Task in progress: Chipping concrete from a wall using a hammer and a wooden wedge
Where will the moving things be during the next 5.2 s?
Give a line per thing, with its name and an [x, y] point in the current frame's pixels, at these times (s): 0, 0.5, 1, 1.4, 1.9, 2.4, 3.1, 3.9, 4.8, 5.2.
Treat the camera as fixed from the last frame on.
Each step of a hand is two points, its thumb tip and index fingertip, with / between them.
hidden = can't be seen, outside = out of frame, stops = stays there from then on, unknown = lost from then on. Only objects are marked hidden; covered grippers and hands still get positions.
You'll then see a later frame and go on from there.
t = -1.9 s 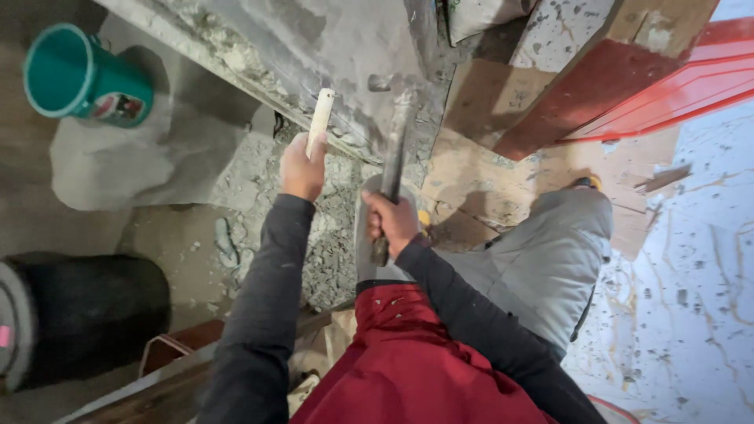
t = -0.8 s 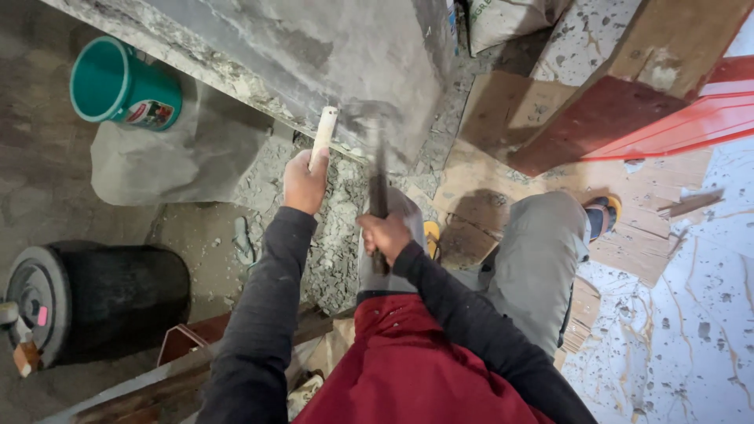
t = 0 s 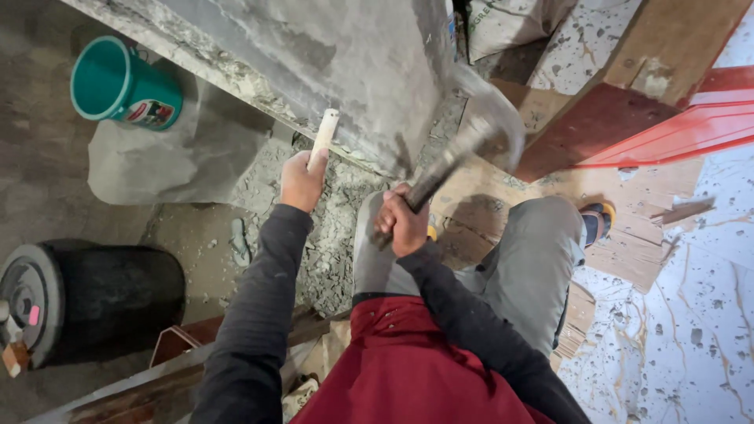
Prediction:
claw hammer: [448, 163] [470, 169] [460, 165] [406, 174] [399, 174] [395, 176] [410, 167] [489, 183] [446, 146] [359, 182]
left hand: [322, 154]/[320, 174] [321, 151]/[319, 174] [321, 149]/[319, 172] [319, 151]/[316, 173] [320, 151]/[315, 172] [317, 151]/[310, 173] [311, 148]/[300, 174] stops
right hand: [383, 196]/[392, 206] [393, 193]/[400, 206] [393, 193]/[401, 204] [377, 211]/[383, 214] [375, 210]/[382, 227] [371, 211]/[379, 222] [381, 204]/[388, 213] [403, 194]/[408, 209] [406, 185]/[410, 209] [347, 223]/[353, 237]

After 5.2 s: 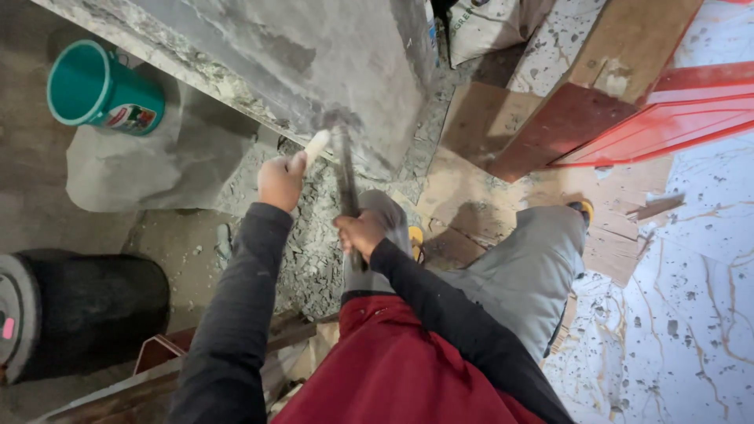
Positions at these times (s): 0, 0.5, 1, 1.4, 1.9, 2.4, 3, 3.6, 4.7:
claw hammer: [346, 183] [392, 164] [386, 171] [363, 180] [442, 175] [377, 168] [399, 163] [371, 182] [391, 170]
pale wooden wedge stick: [310, 153] [302, 142] [300, 145] [298, 143] [300, 141] [264, 182] [294, 148] [296, 137] [290, 140]
left hand: [296, 150]/[290, 179] [294, 148]/[288, 180] [303, 155]/[295, 183] [299, 153]/[297, 181] [299, 150]/[300, 178] [264, 193]/[265, 214] [297, 161]/[286, 184] [296, 152]/[291, 185] [292, 148]/[287, 179]
right hand: [337, 223]/[342, 237] [364, 207]/[371, 214] [356, 211]/[363, 219] [340, 224]/[348, 235] [366, 197]/[373, 219] [358, 211]/[365, 217] [373, 202]/[381, 213] [350, 218]/[356, 241] [352, 207]/[363, 232]

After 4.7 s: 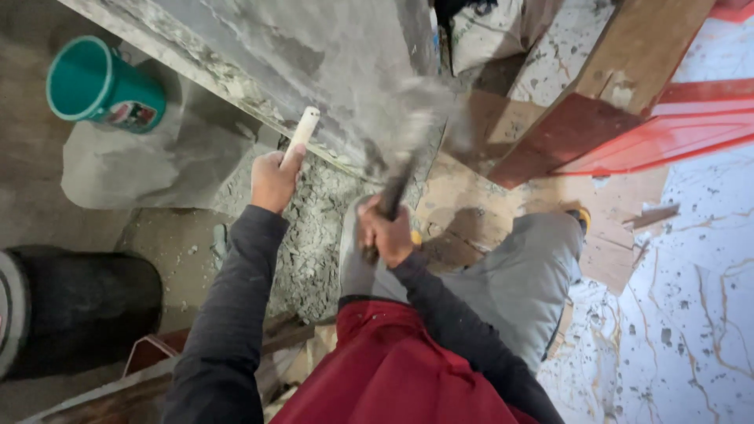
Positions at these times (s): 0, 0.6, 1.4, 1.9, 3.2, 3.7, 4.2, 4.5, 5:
claw hammer: [401, 171] [453, 163] [335, 180] [422, 152] [363, 173] [362, 174] [328, 183] [375, 174] [376, 177]
pale wooden wedge stick: [300, 137] [298, 129] [281, 136] [290, 138] [291, 125] [290, 120] [293, 142] [303, 134] [297, 129]
left hand: [301, 145]/[295, 175] [301, 144]/[293, 174] [273, 150]/[273, 175] [291, 152]/[279, 178] [294, 139]/[288, 163] [293, 139]/[288, 165] [295, 143]/[285, 171] [296, 139]/[283, 169] [287, 138]/[287, 168]
right hand: [359, 206]/[369, 231] [386, 185]/[397, 196] [333, 228]/[338, 239] [389, 185]/[394, 201] [339, 216]/[348, 233] [337, 214]/[344, 234] [330, 222]/[337, 240] [352, 214]/[356, 219] [348, 211]/[353, 220]

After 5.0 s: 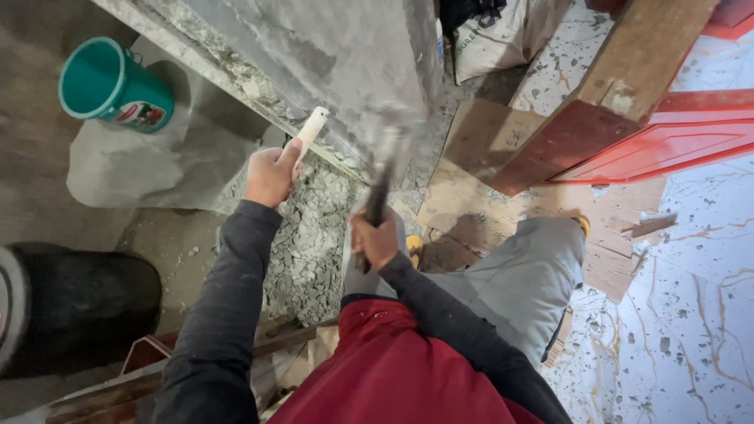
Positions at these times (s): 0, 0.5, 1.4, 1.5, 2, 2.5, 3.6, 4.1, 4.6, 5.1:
claw hammer: [381, 183] [422, 178] [403, 172] [443, 179] [433, 161] [423, 158] [447, 170] [404, 173] [454, 202] [394, 260]
pale wooden wedge stick: [305, 135] [301, 129] [301, 129] [302, 127] [300, 128] [298, 131] [301, 132] [302, 150] [298, 228] [382, 196]
left hand: [295, 143]/[294, 172] [287, 136]/[294, 163] [288, 136]/[292, 164] [290, 136]/[294, 164] [287, 137]/[292, 163] [290, 139]/[289, 171] [288, 138]/[287, 170] [291, 156]/[289, 183] [310, 227]/[321, 232] [402, 223]/[400, 212]
right hand: [353, 215]/[357, 224] [357, 204]/[364, 211] [358, 208]/[364, 215] [365, 199]/[367, 208] [368, 186]/[375, 199] [374, 192]/[380, 213] [379, 197]/[382, 212] [372, 208]/[377, 210] [443, 223]/[449, 231] [402, 246]/[406, 230]

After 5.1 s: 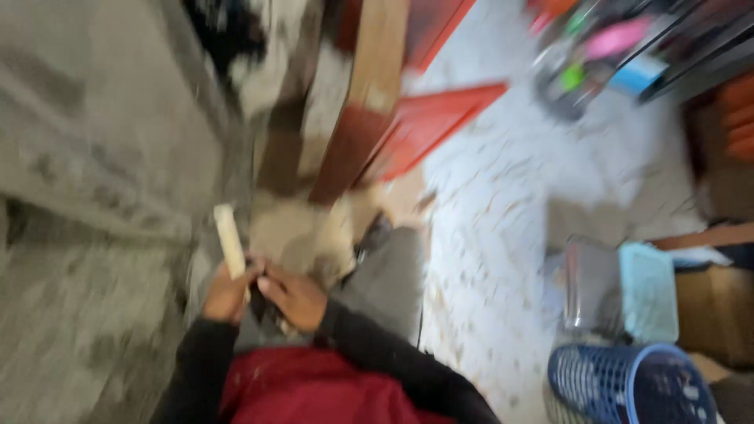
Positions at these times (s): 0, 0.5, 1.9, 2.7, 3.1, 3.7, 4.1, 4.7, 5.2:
claw hammer: [262, 304] [260, 299] [245, 289] [281, 286] [346, 261] [344, 245] [326, 240] [278, 249] [182, 184]
pale wooden wedge stick: [231, 245] [216, 263] [205, 258] [282, 261] [199, 286] [178, 313] [178, 312] [105, 205] [87, 190]
left hand: [261, 265]/[257, 255] [241, 271]/[238, 263] [227, 269]/[226, 260] [298, 283]/[289, 271] [223, 298]/[216, 302] [199, 321]/[200, 328] [195, 325]/[193, 321] [102, 224]/[95, 224] [84, 208]/[87, 226]
right hand: [263, 285]/[264, 269] [401, 200]/[404, 195] [391, 215]/[388, 221] [292, 308]/[289, 285] [339, 254]/[343, 260] [337, 250]/[342, 258] [315, 263]/[324, 270] [283, 294]/[298, 287] [155, 250]/[177, 265]

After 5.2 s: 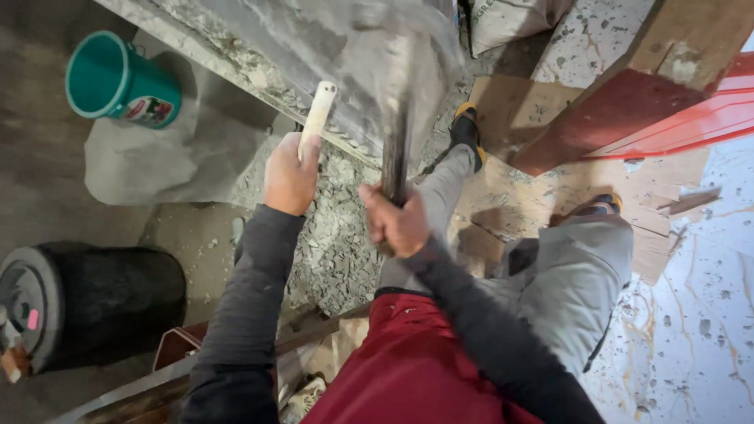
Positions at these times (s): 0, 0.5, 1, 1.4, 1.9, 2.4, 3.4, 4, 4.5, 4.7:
claw hammer: [396, 130] [453, 140] [453, 141] [415, 150] [355, 184] [465, 132] [538, 177] [553, 181] [456, 143] [427, 158]
pale wooden wedge stick: [316, 120] [314, 123] [312, 119] [312, 121] [311, 143] [327, 137] [314, 127] stops
left hand: [313, 138]/[310, 153] [313, 141]/[304, 153] [312, 136]/[305, 145] [310, 136]/[302, 146] [309, 149]/[298, 158] [323, 150]/[317, 157] [312, 143]/[309, 151] stops
right hand: [361, 192]/[374, 209] [387, 195]/[398, 210] [391, 195]/[402, 204] [379, 202]/[389, 214] [348, 235]/[362, 259] [417, 182]/[426, 188] [412, 205]/[419, 231] [413, 199]/[422, 218] [394, 204]/[405, 227] [380, 206]/[389, 218]

